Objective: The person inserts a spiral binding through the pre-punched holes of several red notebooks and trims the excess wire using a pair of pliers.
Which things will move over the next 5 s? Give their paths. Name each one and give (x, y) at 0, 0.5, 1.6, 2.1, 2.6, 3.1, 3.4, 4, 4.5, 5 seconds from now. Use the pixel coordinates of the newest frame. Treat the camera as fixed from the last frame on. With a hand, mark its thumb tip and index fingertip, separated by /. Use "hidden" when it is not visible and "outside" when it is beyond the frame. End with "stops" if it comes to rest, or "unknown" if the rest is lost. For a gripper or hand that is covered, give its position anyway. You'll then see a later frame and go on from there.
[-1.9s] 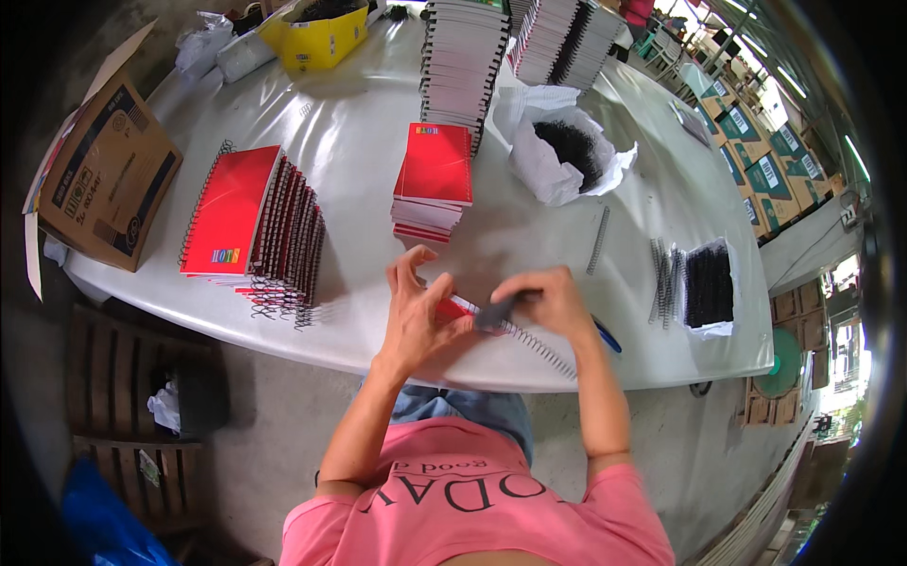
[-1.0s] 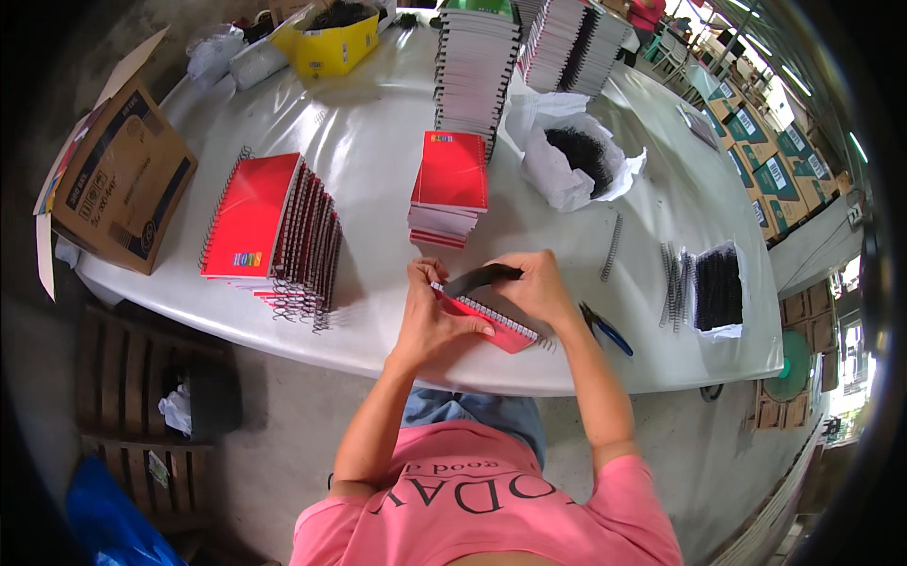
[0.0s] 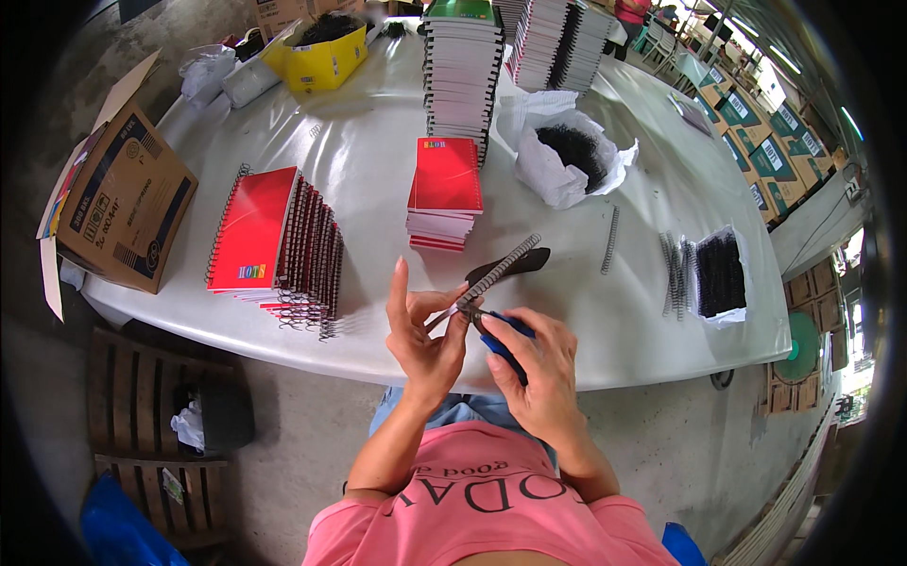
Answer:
red notebook: (471, 293) (467, 281) (248, 236) (264, 223) (253, 228) stops
red notebook: (446, 174) (446, 174) (446, 174) (446, 174) (455, 175) (492, 307) (494, 312) (478, 313) (477, 309) (476, 302)
blue-handled pliers: (499, 334) (569, 322) (601, 335) stops
black spiral coil: (499, 270) (469, 259) hidden (299, 221) (286, 225) stops
black spiral coil: (611, 241) (611, 241) (611, 241) (611, 241) (611, 241) (611, 241) (612, 243) (556, 310) (543, 320) (555, 312)
left hand: (465, 306)/(396, 260) (433, 291)/(359, 257) (210, 305)/(202, 262) (227, 284)/(225, 246) (214, 444)/(167, 398) (498, 314)/(502, 273) (521, 326)/(505, 294) (517, 323)/(487, 303) (522, 323)/(487, 302) (519, 318)/(493, 297)
right hand: (489, 359)/(489, 320) (563, 337)/(571, 311) (246, 206)/(212, 170) (292, 142)/(282, 170) (471, 190)/(500, 158) (513, 324)/(523, 276) (615, 222)/(638, 201) (549, 311)/(538, 301) (537, 321)/(523, 307) (547, 318)/(543, 300)

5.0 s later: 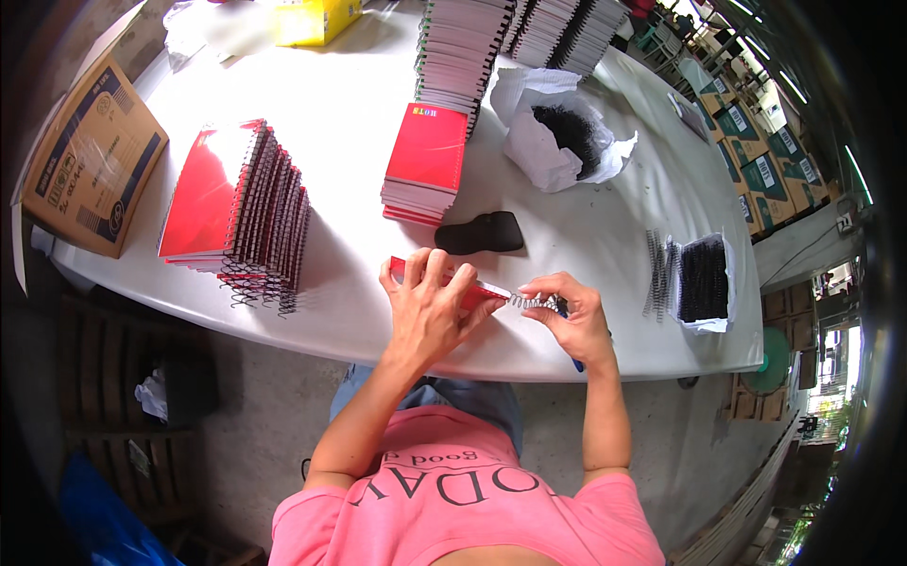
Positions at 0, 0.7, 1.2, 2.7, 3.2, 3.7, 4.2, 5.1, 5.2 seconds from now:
red notebook: (451, 284) (451, 285) (448, 287) (454, 295) (453, 295) (464, 301) (463, 299) (458, 286) (457, 284)
black rubber pad: (479, 233) (479, 233) (479, 233) (581, 273) (514, 306) (502, 265) (507, 265) (540, 243) (540, 243)
black spiral coil: (534, 301) (534, 301) (520, 305) (546, 322) (522, 329) (519, 325) (486, 300) (476, 270) (475, 269)
left hand: (495, 304)/(469, 280) (494, 304)/(473, 277) (492, 307)/(470, 267) (490, 315)/(453, 279) (486, 319)/(449, 279) (481, 315)/(445, 276) (480, 309)/(419, 251) (442, 270)/(403, 231) (444, 270)/(400, 228)
right hand: (526, 307)/(523, 288) (524, 300)/(524, 293) (517, 303)/(508, 294) (552, 281)/(567, 257) (514, 303)/(507, 292) (520, 260)/(500, 246) (499, 272)/(485, 255) (565, 330)/(588, 296) (561, 340)/(585, 309)

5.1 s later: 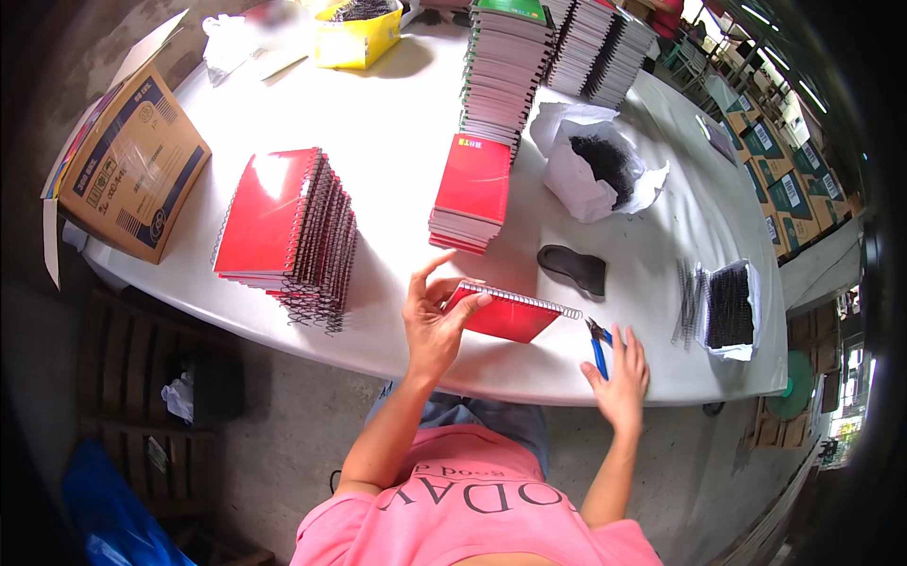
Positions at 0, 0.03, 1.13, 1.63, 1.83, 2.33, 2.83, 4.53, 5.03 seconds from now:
red notebook: (503, 313) (503, 311) (501, 294) (464, 309) (275, 227) (258, 209) stops
red notebook: (473, 178) (473, 178) (473, 178) (473, 178) (473, 178) (473, 178) (518, 167) (492, 319) (491, 317)
blue-handled pliers: (599, 344) (600, 349) (585, 336) (630, 358) stops
black spiral coil: (520, 299) (520, 297) (504, 275) (455, 268) (246, 198) (230, 209) stops
black spiral coil: hidden hidden hidden hidden hidden hidden hidden (571, 316) (569, 337)
left hand: (485, 296)/(449, 257) (487, 297)/(446, 254) (461, 284)/(386, 242) (389, 334)/(307, 294) (256, 294)/(188, 279) (241, 258)/(221, 218) (293, 394)/(238, 355) (530, 335)/(508, 311) (530, 333)/(506, 310)
right hand: (596, 356)/(620, 324) (593, 365)/(617, 336) (574, 355)/(588, 318) (538, 288)/(550, 239) (407, 136)/(410, 105) (305, 147)/(309, 140) (516, 186)/(563, 147) (559, 324)/(554, 307) (549, 336)/(539, 321)

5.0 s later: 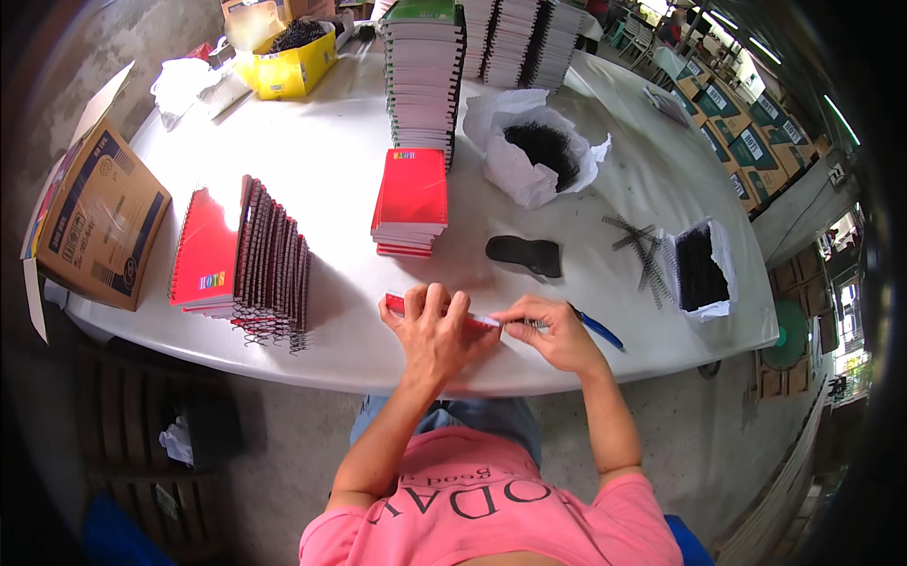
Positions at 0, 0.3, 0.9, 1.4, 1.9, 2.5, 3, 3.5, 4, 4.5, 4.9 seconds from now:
red notebook: (445, 317) (447, 319) (452, 325) (454, 320) (459, 318) (463, 318) (452, 313) (461, 320) (464, 310) (440, 291) (441, 275)
black rubber pad: (524, 255) (524, 255) (514, 250) (504, 297) (512, 294) (524, 305) (491, 316) (462, 286) (508, 277) stops
blue-handled pliers: (598, 328) (598, 328) (598, 328) (598, 328) (598, 328) (598, 328) (598, 328) (598, 328) (598, 328) (499, 341) (462, 365)
black spiral coil: (527, 324) (516, 326) (536, 338) (519, 333) (528, 334) (526, 330) (514, 333) (480, 326) (480, 300) (463, 272) (461, 266)
left hand: (490, 327)/(461, 307) (479, 328)/(461, 300) (484, 336)/(453, 312) (487, 338)/(452, 313) (480, 327)/(440, 300) (474, 329)/(441, 298) (479, 332)/(442, 292) (474, 333)/(413, 279) (440, 297)/(415, 277) (445, 303)/(377, 263) (433, 310)/(385, 280)
right hand: (506, 326)/(494, 313) (504, 324)/(499, 282) (532, 263)/(523, 236) (522, 300)/(503, 289) (504, 292)/(485, 282) (503, 310)/(491, 302) (492, 304)/(477, 299) (474, 290)/(456, 279) (558, 301)/(579, 260) (484, 362)/(493, 320) (479, 358)/(448, 341)

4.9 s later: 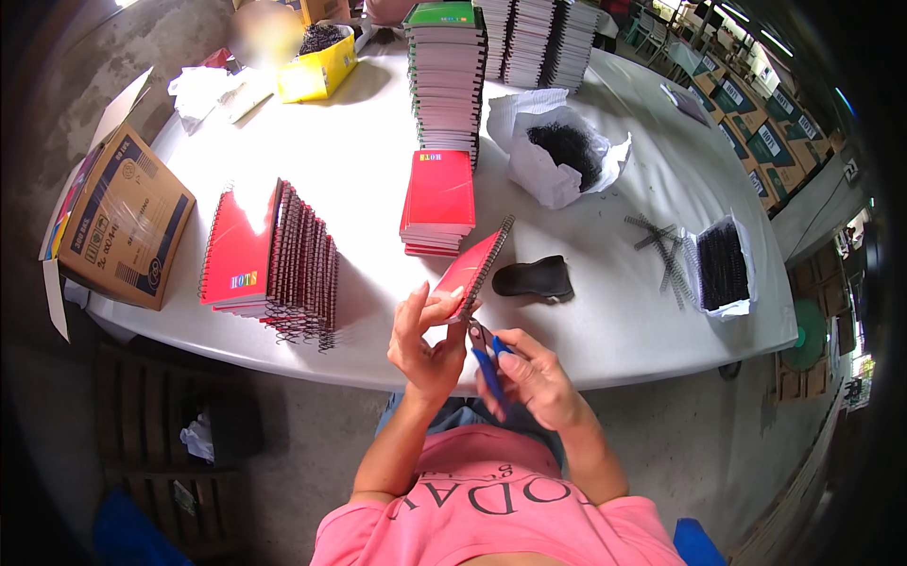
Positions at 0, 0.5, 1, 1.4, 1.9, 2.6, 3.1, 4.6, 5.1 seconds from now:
red notebook: (469, 275) (432, 282) (281, 143) (212, 274) (241, 243) stops
red notebook: (439, 188) (439, 188) (439, 188) (439, 188) (439, 188) (445, 189) (470, 302) (481, 316) (483, 316)
blue-handled pliers: (490, 362) (601, 328) hidden hidden hidden (609, 339) stops
black spiral coil: (488, 266) (443, 253) (286, 120) hidden hidden (271, 237) stops
left hand: (460, 309)/(414, 280) (378, 301)/(371, 280) (186, 299)/(154, 282) (254, 276)/(215, 255) (252, 267)/(223, 237) (170, 364)/(159, 322) (519, 328)/(511, 271) (524, 328)/(497, 303) (519, 329)/(493, 304)
right hand: (505, 356)/(474, 340) (576, 330)/(601, 296) (330, 61)/(319, 35) (246, 234)/(206, 227) (284, 166)/(282, 156) (435, 155)/(467, 118) (495, 302)/(488, 252) (533, 326)/(523, 310) (541, 322)/(539, 312)

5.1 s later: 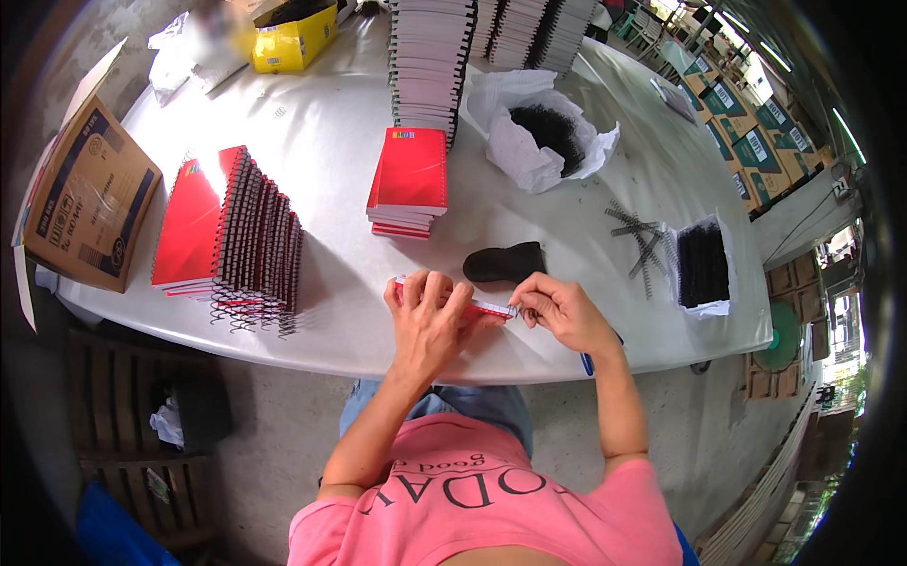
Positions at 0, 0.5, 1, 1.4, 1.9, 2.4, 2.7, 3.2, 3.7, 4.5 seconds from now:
black rubber pad: (505, 263) (505, 263) (544, 290) (545, 316) (505, 308) (508, 273) (533, 300) (577, 244) (516, 234) (516, 234)
black spiral coil: (522, 311) (502, 303) (522, 324) (535, 332) (531, 338) (520, 326) (513, 319) (517, 301) (539, 275) (544, 276)
left hand: (491, 318)/(466, 290) (484, 310)/(458, 287) (482, 317)/(444, 299) (483, 317)/(449, 298) (483, 321)/(450, 294) (481, 299)/(445, 266) (474, 324)/(444, 288) (476, 306)/(460, 282) (459, 300)/(457, 282) (452, 300)/(441, 272)
right hand: (516, 313)/(513, 301) (505, 305)/(498, 295) (525, 308)/(515, 292) (521, 317)/(513, 307) (500, 300)/(484, 294) (503, 272)/(488, 264) (505, 302)/(496, 294) (553, 253)/(549, 227) (482, 293)/(472, 268) (463, 291)/(465, 276)

